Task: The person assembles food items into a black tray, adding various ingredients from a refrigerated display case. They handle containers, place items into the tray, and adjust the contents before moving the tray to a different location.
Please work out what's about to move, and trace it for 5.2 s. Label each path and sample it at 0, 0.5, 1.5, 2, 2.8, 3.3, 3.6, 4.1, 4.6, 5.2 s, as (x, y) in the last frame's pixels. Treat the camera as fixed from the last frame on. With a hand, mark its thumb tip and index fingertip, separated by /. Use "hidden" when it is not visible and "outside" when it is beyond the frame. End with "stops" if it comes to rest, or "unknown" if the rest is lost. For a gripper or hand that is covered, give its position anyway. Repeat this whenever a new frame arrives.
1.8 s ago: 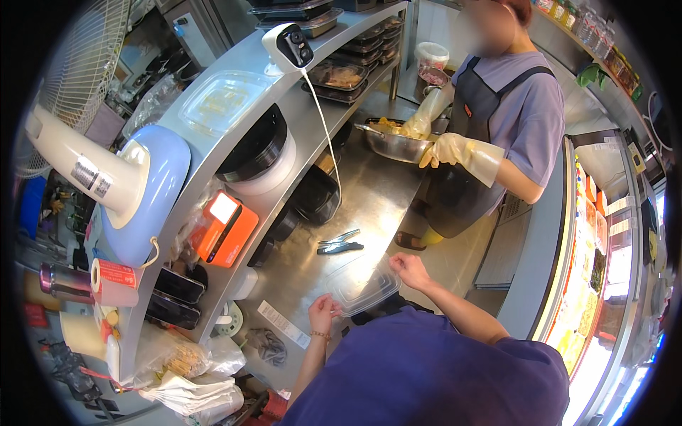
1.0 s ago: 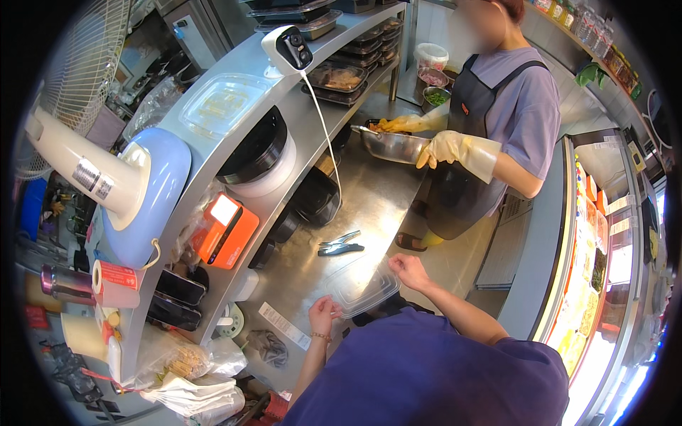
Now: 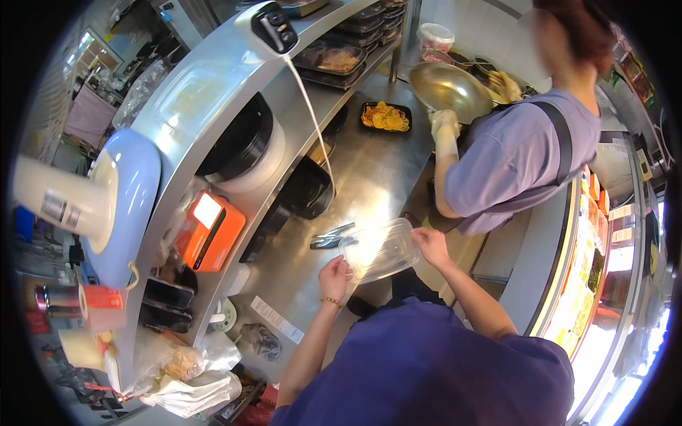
clear plastic lid: (380, 251) (381, 128) (381, 141) (383, 136) (401, 171) (324, 283) (308, 286) (306, 287) stops
black takeout tray of mixed food: (385, 117) (385, 117) (385, 127) (386, 126) (400, 169) (322, 285) (306, 289) stops
white plastic bag with yellow logo: hidden hidden hidden hidden hidden hidden hidden hidden (216, 416) outside
left hand: (343, 262)/(345, 257) (350, 121)/(347, 123) (358, 138)/(357, 122) (374, 127)/(368, 116) (391, 170)/(369, 172) (307, 297)/(286, 298) (301, 297)/(283, 291) (236, 368)/(223, 380) (220, 415)/(225, 424) outside
right hand: (414, 234)/(415, 232) (409, 115)/(410, 118) (409, 128)/(402, 116) (397, 127)/(397, 114) (408, 168)/(415, 157) (325, 273)/(326, 252) (305, 280)/(295, 262) (311, 278)/(297, 262) (295, 336)/(285, 328) outside

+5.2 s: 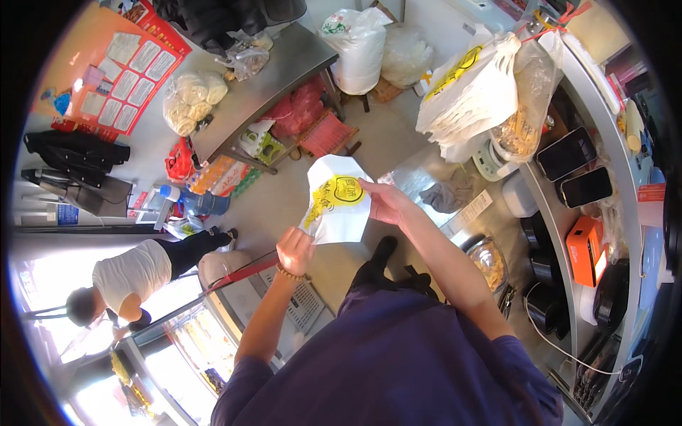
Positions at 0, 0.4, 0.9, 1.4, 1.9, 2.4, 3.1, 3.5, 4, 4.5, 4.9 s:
clear plastic lid: (485, 264) (485, 264) (485, 264) (484, 264) (512, 322) (505, 280) (521, 274) stops
black takeout tray of mixed food: (485, 264) (485, 264) (485, 264) (484, 265) (513, 322) (505, 281) (522, 275) stops
white plastic bag with yellow logo: (338, 200) (380, 216) (449, 259) (435, 255) (468, 276) (472, 268) (487, 270) (504, 268) (515, 262) stops
printed paper receipt: (469, 213) (469, 213) (469, 213) (469, 213) (469, 213) (469, 213) (469, 213) (469, 213) (460, 213) (509, 289) (501, 278)
left hand: (311, 243)/(307, 244) (345, 243)/(344, 239) (424, 240)/(423, 227) (435, 233)/(432, 234) (474, 261)/(476, 261) (486, 254)/(487, 241) (474, 257)/(475, 243) (508, 251)/(514, 244) (448, 222)/(445, 214) (474, 282)/(474, 276) (507, 262)/(517, 258)
right hand: (359, 181)/(346, 183) (398, 217)/(403, 219) (492, 273)/(494, 272) (483, 281)/(485, 290) (504, 340)/(509, 347) (494, 291)/(500, 283) (521, 281)/(520, 276) (547, 303)/(543, 300) (543, 312)/(551, 311) (514, 280)/(510, 272) (488, 255)/(485, 254)

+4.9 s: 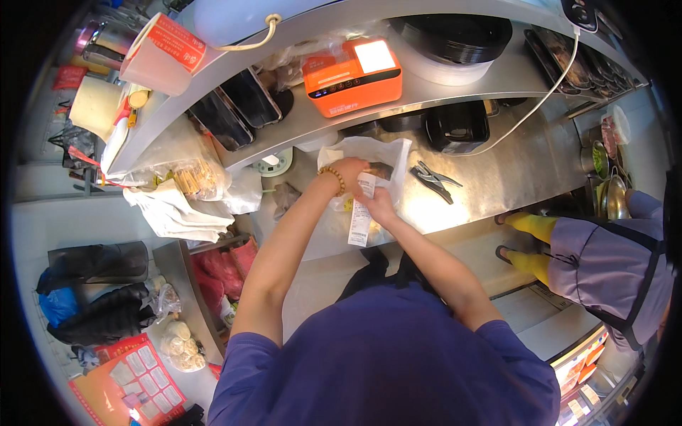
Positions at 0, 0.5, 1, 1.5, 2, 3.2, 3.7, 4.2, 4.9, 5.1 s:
white plastic bag with yellow logo: (368, 174) (365, 180) (356, 188) (350, 193) (352, 185) (339, 222) (333, 210) (348, 211) (349, 215) (357, 206)
printed paper receipt: (362, 209) (352, 205) (325, 227) (299, 246) (273, 251) (273, 251) (273, 251) (330, 250) (336, 252) (355, 244)
black and silver stapler: (434, 181) (430, 180) (353, 182) (365, 170) (435, 186) stops
wrapped disposable chopsticks: hidden hidden hidden hidden hidden (177, 191) (349, 195) (349, 195) hidden hidden
left hand: (365, 181)/(369, 165) (346, 192)/(347, 183) (345, 197)/(343, 191) (349, 194)/(347, 183) (312, 196)/(311, 190) (319, 210)/(325, 201) (312, 216)/(315, 199) (307, 223)/(317, 199) (356, 219)/(357, 192) (353, 207)/(350, 192)
right hand: (355, 197)/(359, 196) (440, 200)/(447, 182) (378, 158)/(370, 150) (376, 166)/(377, 160) (443, 198)/(451, 180) (188, 198)/(175, 202) (363, 153)/(348, 144) (388, 179)/(374, 182) (350, 196)/(353, 204) (364, 189)/(369, 188)

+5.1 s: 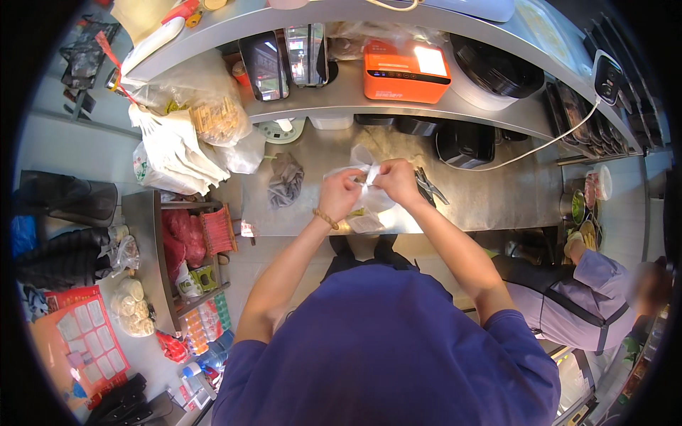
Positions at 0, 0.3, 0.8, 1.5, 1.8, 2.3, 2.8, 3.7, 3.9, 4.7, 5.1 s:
white plastic bag with yellow logo: (364, 190) (360, 188) (360, 188) (348, 190) (348, 190) (348, 190) (348, 190) (356, 185) (354, 186) (348, 175) (343, 179)
printed paper receipt: (364, 223) (362, 207) (367, 202) (372, 197) (372, 197) (372, 197) (372, 197) (372, 197) (372, 197) (360, 195) (355, 195)
red seal sticker: hidden hidden hidden hidden hidden outside (300, 53) (322, 137) (330, 151) (347, 158) (344, 166)
left hand: (359, 190)/(358, 175) (323, 187)/(327, 189) (358, 183)/(360, 166) outside outside outside outside (347, 161)/(339, 151) (332, 161)/(325, 152) (344, 153)/(343, 147) (310, 191)/(312, 188)
right hand: (372, 176)/(377, 176) (395, 174)/(394, 174) (345, 173)/(341, 169) outside outside outside outside (344, 137)/(340, 136) (345, 143)/(342, 142) (347, 171)/(357, 164) (382, 160)/(384, 152)

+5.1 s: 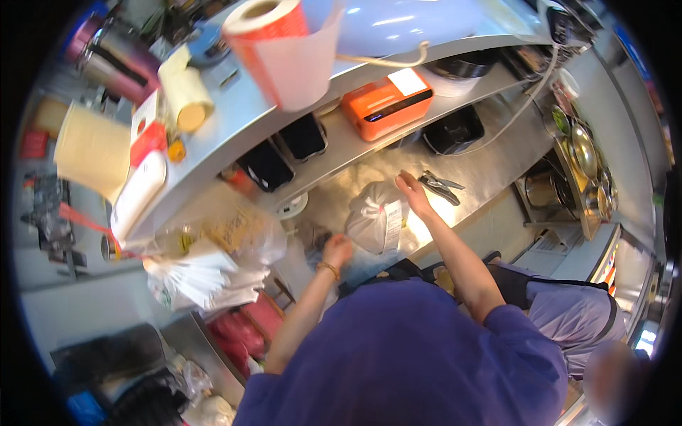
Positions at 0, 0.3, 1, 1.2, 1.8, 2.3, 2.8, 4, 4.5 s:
white plastic bag with yellow logo: (376, 217) (377, 221) (558, 248) (599, 294) (595, 422) (612, 398) (612, 398) hidden hidden
printed paper receipt: (392, 225) (377, 233) (534, 234) (583, 277) hidden hidden hidden hidden hidden
red seal sticker: (370, 204) (367, 207) (549, 218) (597, 282) hidden hidden hidden hidden hidden
deep black plastic tray: hidden hidden (636, 347) (636, 347) (636, 347) (636, 347) hidden (599, 143) (593, 144)
shallow black plastic tray: hidden hidden (624, 366) (624, 366) (624, 366) (624, 366) (624, 369) (611, 174) (608, 170)
portion of pale noodle strips: hidden hidden (626, 367) (626, 367) (626, 367) (626, 367) (627, 367) (610, 172) (598, 162)
yellow and white food slices: hidden hidden hidden hidden (639, 343) (639, 343) hidden (597, 146) (589, 159)
left hand: (349, 241)/(348, 236) (348, 233)/(347, 231) (546, 192)/(541, 199) (607, 244)/(600, 253) (636, 279)/(633, 283) (644, 329)/(641, 328) unknown
right hand: (400, 183)/(397, 175) (406, 204)/(407, 202) (563, 270)/(565, 248) (586, 320)/(592, 305) (589, 422)/(584, 425) (613, 386)/(608, 388) (617, 380)/(617, 378) (610, 187)/(612, 188) (608, 183)/(609, 182)

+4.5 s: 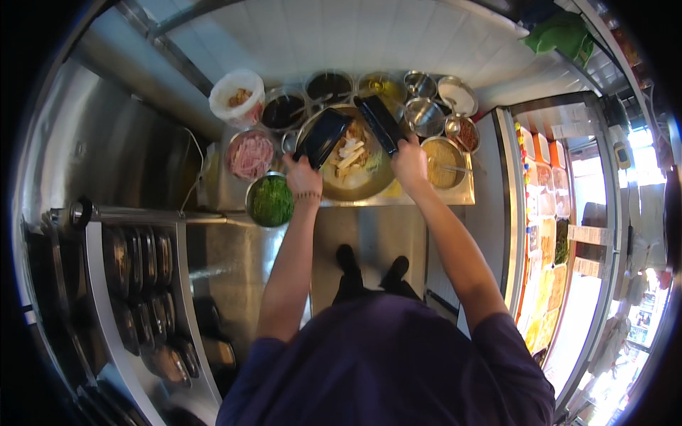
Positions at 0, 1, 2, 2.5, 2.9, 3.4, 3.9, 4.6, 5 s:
deep black plastic tray: (322, 138) (272, 251) (264, 265) stops
shallow black plastic tray: (382, 125) (393, 176) (224, 320) hidden hidden hidden hidden hidden hidden
stack of empty black trays: hidden hidden (244, 388) (241, 386) (236, 400) hidden hidden hidden hidden
left hand: (310, 163)/(303, 158) (277, 281)/(268, 276) (328, 404)/(326, 401) (246, 393)/(244, 389) outside outside outside outside outside
right hand: (400, 153)/(400, 147) (416, 199)/(420, 200) (227, 308)/(232, 302) (233, 374)/(238, 362) (280, 406)/(283, 403) outside outside outside outside

